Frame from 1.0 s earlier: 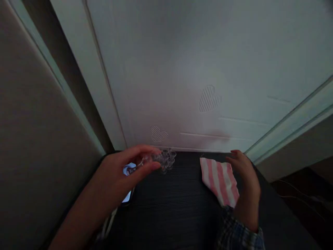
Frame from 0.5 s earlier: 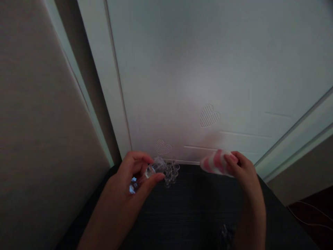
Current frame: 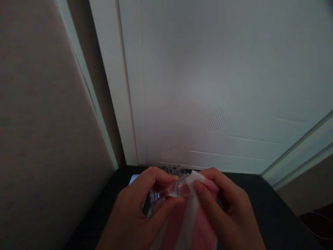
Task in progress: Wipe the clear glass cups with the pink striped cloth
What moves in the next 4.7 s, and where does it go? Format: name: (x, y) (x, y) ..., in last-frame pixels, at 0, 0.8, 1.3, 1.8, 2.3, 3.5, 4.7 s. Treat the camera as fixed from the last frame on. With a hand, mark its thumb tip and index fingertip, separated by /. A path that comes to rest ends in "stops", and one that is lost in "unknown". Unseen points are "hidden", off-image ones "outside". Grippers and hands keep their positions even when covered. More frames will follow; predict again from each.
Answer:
clear stemmed shot glass: (173, 190) (170, 187) (185, 185) (191, 191) (192, 184) (190, 182) (189, 179)
pink and white striped cloth: (188, 215) (177, 201) (202, 203) (210, 222) (212, 213) (212, 202) (207, 215)
left hand: (176, 192)/(174, 187) (171, 189)/(178, 181) (165, 198)/(161, 178) (185, 207)/(180, 192) (180, 198)/(179, 188) (182, 199)/(176, 183) (170, 191)/(167, 172)
right hand: (197, 181)/(194, 190) (183, 201)/(182, 198) (203, 193)/(203, 199) (211, 192)/(212, 195) (212, 186)/(211, 191) (211, 183)/(211, 187) (211, 186)/(213, 193)

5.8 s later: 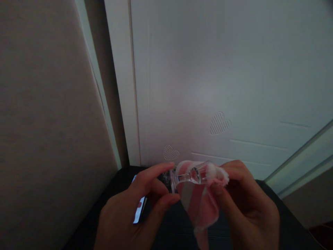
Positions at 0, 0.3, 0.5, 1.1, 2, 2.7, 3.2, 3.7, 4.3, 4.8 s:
clear stemmed shot glass: (193, 176) (193, 177) (192, 179) (193, 178) (189, 180) (166, 189) (167, 181) (162, 187) (169, 190) (173, 192)
pink and white striped cloth: (201, 197) (203, 199) (202, 203) (204, 196) (199, 201) (173, 218) (195, 192) (182, 214) (180, 216) (177, 212)
left hand: (175, 189)/(172, 167) (177, 192)/(171, 172) (177, 195)/(171, 177) (178, 193)/(174, 177) (175, 194)/(176, 178) (161, 188)/(160, 195) (167, 179)/(178, 184) (172, 186)/(176, 182) (172, 189)/(179, 191) (173, 192)/(183, 191)
right hand: (212, 182)/(210, 187) (212, 183)/(211, 186) (213, 184)/(211, 187) (213, 180)/(211, 185) (210, 184)/(209, 186) (185, 196)/(185, 203) (205, 181)/(203, 186) (193, 197)/(184, 196) (193, 194)/(186, 197) (196, 189)/(191, 190)

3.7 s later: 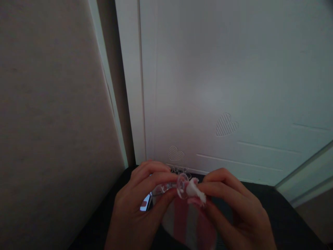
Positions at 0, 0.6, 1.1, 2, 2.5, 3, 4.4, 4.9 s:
clear stemmed shot glass: (169, 187) (176, 191) (180, 193) (174, 192) (172, 192) (170, 193) (181, 180) (188, 186)
pink and white striped cloth: (189, 215) (188, 217) (184, 213) (184, 214) (181, 219) (185, 207) (194, 201) (198, 207)
left hand: (179, 187)/(183, 183) (179, 190)/(186, 192) (180, 193)/(190, 192) (175, 189)/(177, 193) (172, 190)/(174, 191) (175, 192)/(178, 193) (178, 182)/(171, 188) (182, 188)/(177, 187)
right hand: (200, 199)/(192, 198) (200, 196)/(194, 199) (203, 191)/(199, 192) (200, 200)/(195, 200) (198, 197)/(192, 198) (197, 185)/(194, 187) (203, 190)/(198, 169) (198, 192)/(192, 169)

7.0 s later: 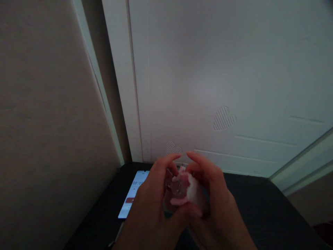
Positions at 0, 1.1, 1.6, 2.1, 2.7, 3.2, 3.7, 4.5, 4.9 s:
clear stemmed shot glass: (177, 186) hidden hidden (168, 197) (167, 187) (170, 188) (173, 187) (171, 173) (171, 173)
pink and white striped cloth: (187, 194) (182, 217) (179, 219) (190, 220) (188, 198) (195, 193) (197, 191) (181, 201) (180, 202)
right hand: (181, 199)/(188, 155) (193, 222)/(171, 186) (182, 237)/(172, 196) (186, 234)/(179, 199) (186, 202)/(182, 168) (177, 210)/(178, 170) (177, 202)/(178, 176) (178, 188)/(164, 186) (177, 190)/(163, 186)

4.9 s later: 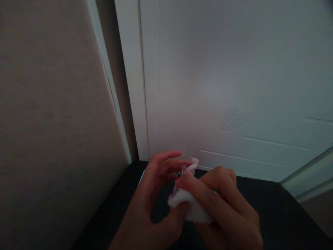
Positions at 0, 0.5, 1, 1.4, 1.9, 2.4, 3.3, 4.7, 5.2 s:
clear stemmed shot glass: (181, 174) (192, 183) (191, 182) (182, 181) (169, 188) (168, 182) (171, 180) hidden (156, 181)
pink and white striped cloth: (191, 203) (199, 204) (193, 203) (193, 208) (195, 191) (202, 195) (198, 201) (215, 218) (249, 199)
left hand: (185, 198)/(183, 156) (190, 187)/(184, 170) (187, 189)/(177, 170) (178, 176)/(171, 165) (168, 167)/(162, 151) (176, 165)/(168, 166) (188, 180)/(186, 170) unknown
right hand: (187, 191)/(174, 186) (208, 201)/(208, 181) (195, 194)/(192, 169) (188, 195)/(182, 177) (205, 176)/(199, 181) (207, 168)/(209, 169) (205, 184)/(195, 179) (225, 210)/(220, 219) (256, 175)/(258, 177)

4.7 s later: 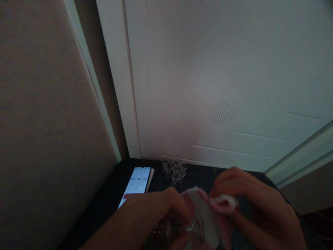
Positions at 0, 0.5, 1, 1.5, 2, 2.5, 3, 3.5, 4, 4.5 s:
clear stemmed shot glass: hidden (145, 181) (157, 179) (173, 185) (172, 182) (190, 177) (182, 165) (184, 164) (184, 168) (189, 181)
pink and white striped cloth: (209, 215) (241, 192) (231, 197) (199, 207) (187, 214) (203, 209) (199, 200) (196, 205) (198, 198) (198, 204)
right hand: (218, 206)/(214, 217) (248, 170)/(249, 171) (234, 169)/(237, 169) (206, 177)/(204, 162) (189, 185)/(186, 190) (214, 173)/(210, 190) (214, 173)/(218, 174) (210, 174)/(213, 175) (211, 172)/(214, 171) (209, 169)/(212, 166)

